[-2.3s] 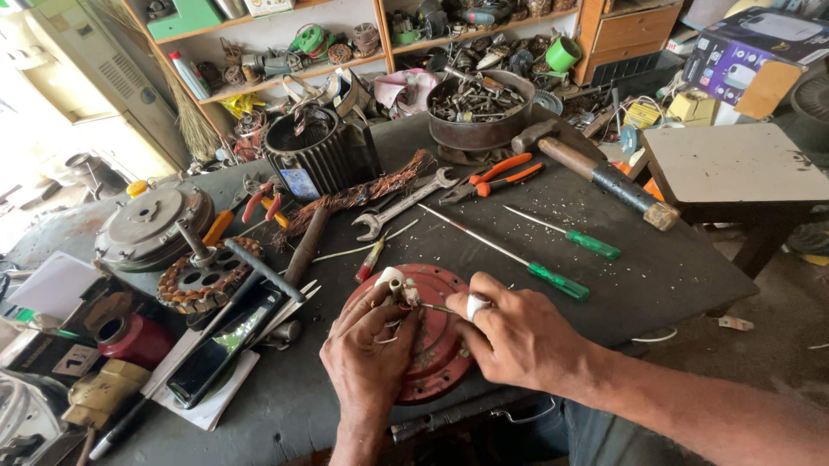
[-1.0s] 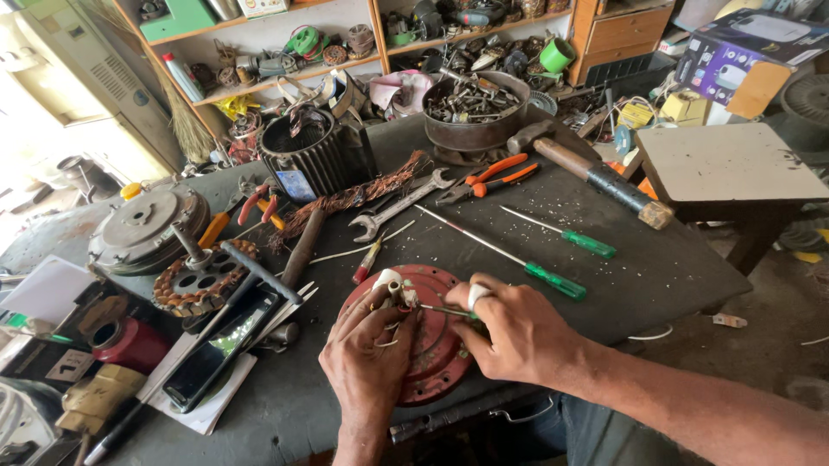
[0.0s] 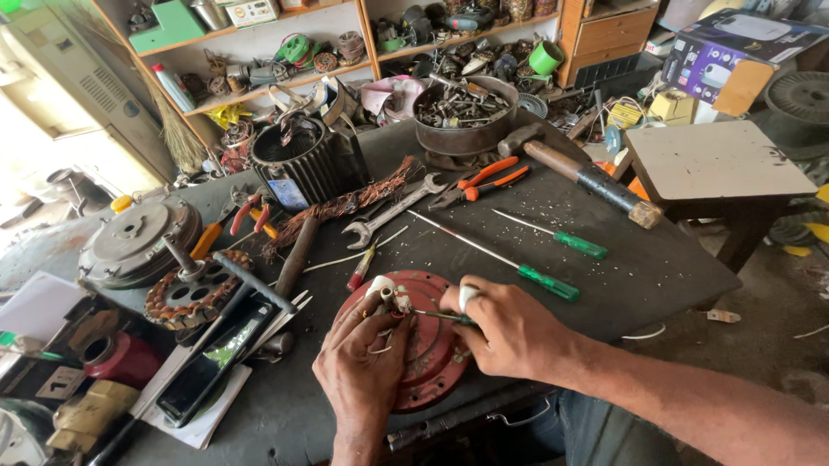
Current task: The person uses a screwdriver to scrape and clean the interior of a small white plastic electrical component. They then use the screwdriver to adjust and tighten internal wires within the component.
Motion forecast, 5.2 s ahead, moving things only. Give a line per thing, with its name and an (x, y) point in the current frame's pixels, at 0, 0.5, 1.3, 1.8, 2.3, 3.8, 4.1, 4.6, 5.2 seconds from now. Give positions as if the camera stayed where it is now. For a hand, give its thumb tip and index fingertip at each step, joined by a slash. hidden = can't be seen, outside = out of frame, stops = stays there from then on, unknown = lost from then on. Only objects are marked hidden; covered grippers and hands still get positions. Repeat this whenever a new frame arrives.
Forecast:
small dark green screwdriver: (459, 318) (453, 318) (460, 325) (468, 332) (472, 330) hidden hidden hidden hidden
small white plastic electrical component with wires: (387, 294) (389, 293) (390, 294) (389, 295) (386, 297) (376, 307) (368, 305) (374, 303) (375, 298)
right hand: (456, 329)/(454, 311) (454, 320)/(446, 309) (445, 315)/(436, 314) (446, 321)/(437, 313) (465, 306)/(452, 302) (439, 320)/(435, 308) (437, 321)/(427, 311) (441, 297)/(432, 295) (425, 309)/(421, 303)

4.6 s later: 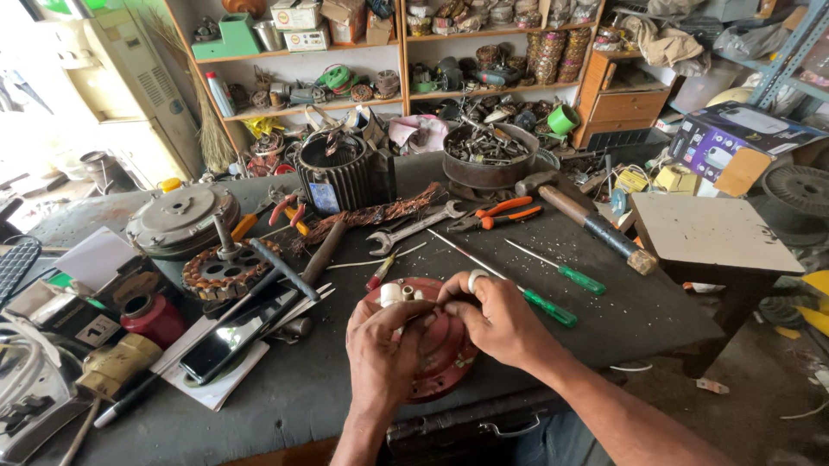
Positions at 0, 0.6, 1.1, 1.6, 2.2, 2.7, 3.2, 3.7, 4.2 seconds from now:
left hand: (425, 320)/(428, 302) (427, 315)/(417, 298) (427, 319)/(424, 303) (431, 329)/(429, 315) stops
right hand: (456, 300)/(449, 297) (440, 309)/(436, 304) (439, 313)/(436, 310) (440, 313)/(439, 328) (451, 312)/(447, 326) (452, 314)/(448, 311) (452, 307)/(447, 316) (459, 320)/(447, 309) (458, 324)/(458, 312)

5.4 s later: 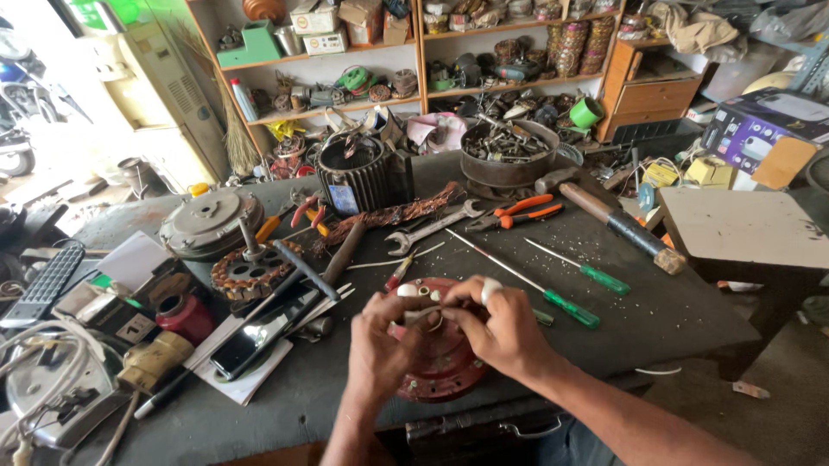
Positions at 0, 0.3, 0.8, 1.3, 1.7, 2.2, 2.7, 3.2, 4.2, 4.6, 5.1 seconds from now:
small dark green screwdriver: (538, 315) (538, 315) (538, 315) (538, 315) (514, 314) (486, 314) (484, 310) (481, 310) (469, 306) (464, 310) (458, 313)
left hand: (430, 319)/(429, 300) (421, 308)/(418, 289) (434, 345)/(438, 322) (432, 333)/(434, 312) (434, 325)/(429, 316) (430, 322)/(423, 321) (431, 319)/(422, 321) (435, 326)/(430, 318) (431, 323)/(423, 318) stops
right hand: (449, 310)/(449, 299) (432, 299)/(435, 297) (446, 324)/(445, 321) (448, 319)/(452, 310) (505, 299)/(509, 281) (495, 338)/(487, 319) (487, 338)/(478, 320) (487, 337)/(478, 319) (479, 323)/(475, 311) stops

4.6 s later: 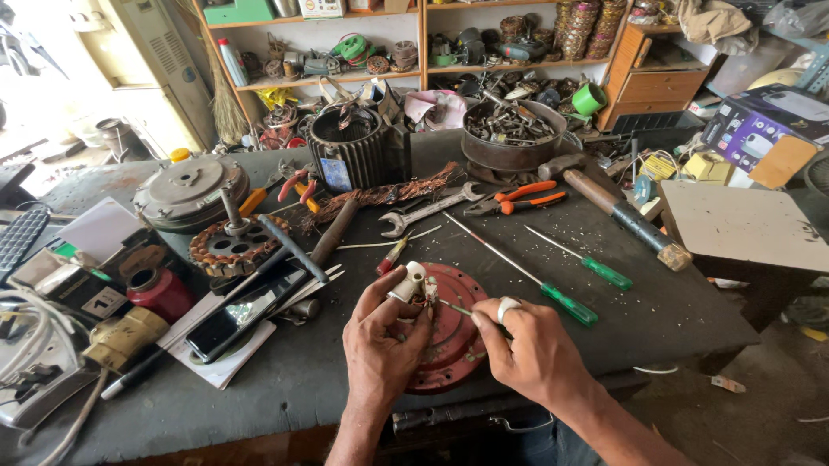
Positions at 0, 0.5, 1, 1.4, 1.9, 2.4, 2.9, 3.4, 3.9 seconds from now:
right hand: (477, 318)/(477, 307) (475, 318)/(474, 306) (478, 325)/(479, 309) (474, 315)/(477, 306) (473, 316)/(474, 305) (473, 317)/(473, 306) (473, 314)/(469, 306) (471, 305)/(466, 293) (478, 309)/(466, 308)

